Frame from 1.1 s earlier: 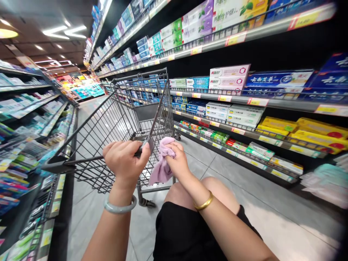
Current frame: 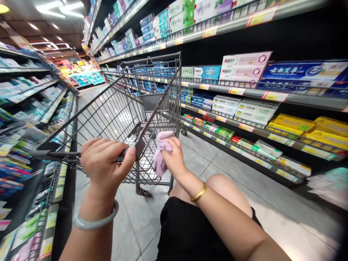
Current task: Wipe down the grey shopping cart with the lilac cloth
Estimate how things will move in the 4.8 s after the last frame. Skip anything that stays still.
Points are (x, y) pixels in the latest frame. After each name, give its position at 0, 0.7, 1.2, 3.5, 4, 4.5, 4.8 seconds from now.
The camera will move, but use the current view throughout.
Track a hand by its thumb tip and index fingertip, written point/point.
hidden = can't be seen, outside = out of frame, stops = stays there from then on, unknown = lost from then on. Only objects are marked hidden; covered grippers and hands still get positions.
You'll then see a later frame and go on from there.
grey shopping cart: (125, 120) (121, 123) (117, 126) hidden hidden hidden (152, 136)
lilac cloth: (162, 151) (159, 150) (157, 154) (152, 132) (178, 131) (154, 172) (140, 174)
left hand: (133, 147)/(129, 155) (145, 134)/(141, 142) (137, 137)/(132, 144) unknown
right hand: (161, 150)/(157, 142) (160, 156)/(158, 148) (156, 156)/(159, 150) (159, 141)/(155, 131) (180, 139)/(176, 128) (152, 185)/(148, 183) (144, 184)/(142, 181)

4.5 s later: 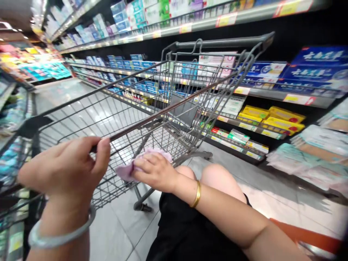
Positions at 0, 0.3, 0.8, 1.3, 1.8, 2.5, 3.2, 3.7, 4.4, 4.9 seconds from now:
grey shopping cart: hidden (133, 127) (116, 123) (120, 121) (121, 122) (121, 119) (126, 120) (128, 117) (141, 114) (137, 115)
lilac cloth: (139, 163) (124, 166) (144, 150) (164, 135) (173, 123) (179, 143) (200, 106) (216, 95) hidden hidden
right hand: (137, 175)/(133, 174) (129, 175)/(126, 173) (149, 154)/(147, 152) (169, 138)/(164, 135) (178, 125)/(172, 120) (187, 141)/(180, 140) (203, 110)/(196, 103) (224, 95)/(222, 85) unknown

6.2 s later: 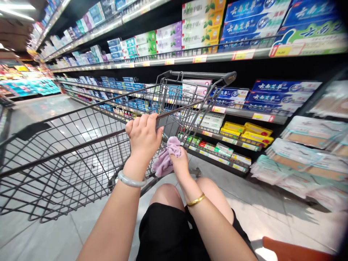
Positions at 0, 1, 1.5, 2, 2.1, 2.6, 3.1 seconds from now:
grey shopping cart: (114, 138) (99, 136) (100, 140) (102, 140) stops
lilac cloth: (167, 157) (172, 128) (182, 108) (173, 123) (171, 137) (155, 161) (156, 169)
left hand: (163, 127)/(157, 115) (157, 128)/(146, 109) (166, 122)/(156, 124) stops
right hand: (173, 150)/(174, 148) (177, 136)/(172, 127) (192, 108)/(188, 100) (179, 131)/(174, 125) (174, 147)/(167, 143) (155, 167)/(154, 165) (154, 172)/(155, 173)

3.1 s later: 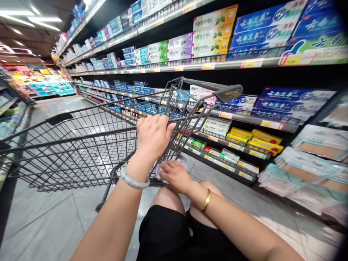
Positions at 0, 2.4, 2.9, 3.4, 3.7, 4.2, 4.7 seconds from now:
grey shopping cart: (120, 138) (137, 119) (143, 122) (170, 109) (156, 100) (106, 89) (91, 111)
lilac cloth: (163, 170) (158, 155) (145, 136) (157, 130) (167, 126) (138, 93) (126, 109)
left hand: (175, 123)/(166, 125) (166, 120)/(148, 103) (151, 128)/(128, 108) (175, 119)/(167, 96) (159, 115)/(159, 104) (135, 122)/(132, 117) (109, 116)/(109, 114)
right hand: (161, 172)/(161, 173) (159, 139)/(161, 135) (143, 138)/(145, 128) unknown

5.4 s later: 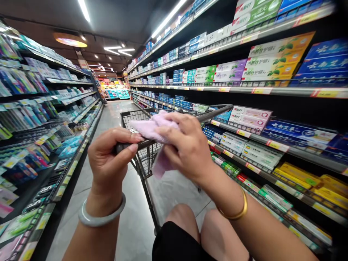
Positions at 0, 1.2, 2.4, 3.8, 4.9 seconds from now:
grey shopping cart: hidden (146, 153) (145, 135) (154, 144) (140, 152)
lilac cloth: (158, 138) (178, 133) (143, 131) (158, 150) (157, 152)
right hand: (172, 140)/(160, 131) (180, 142)/(173, 134) (147, 140)/(140, 135) (159, 154)/(154, 153) (162, 155)/(158, 154)

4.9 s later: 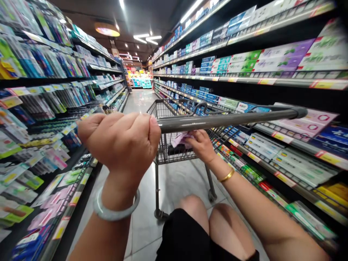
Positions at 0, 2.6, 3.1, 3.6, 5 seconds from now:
grey shopping cart: (179, 134) hidden hidden (223, 128) (203, 127)
lilac cloth: (182, 140) (233, 133) (251, 131) (266, 119) (223, 145)
right hand: (186, 143)/(182, 142) (239, 138)/(237, 131) (253, 141)/(255, 131) (277, 123)/(280, 112) (231, 136)/(230, 130)

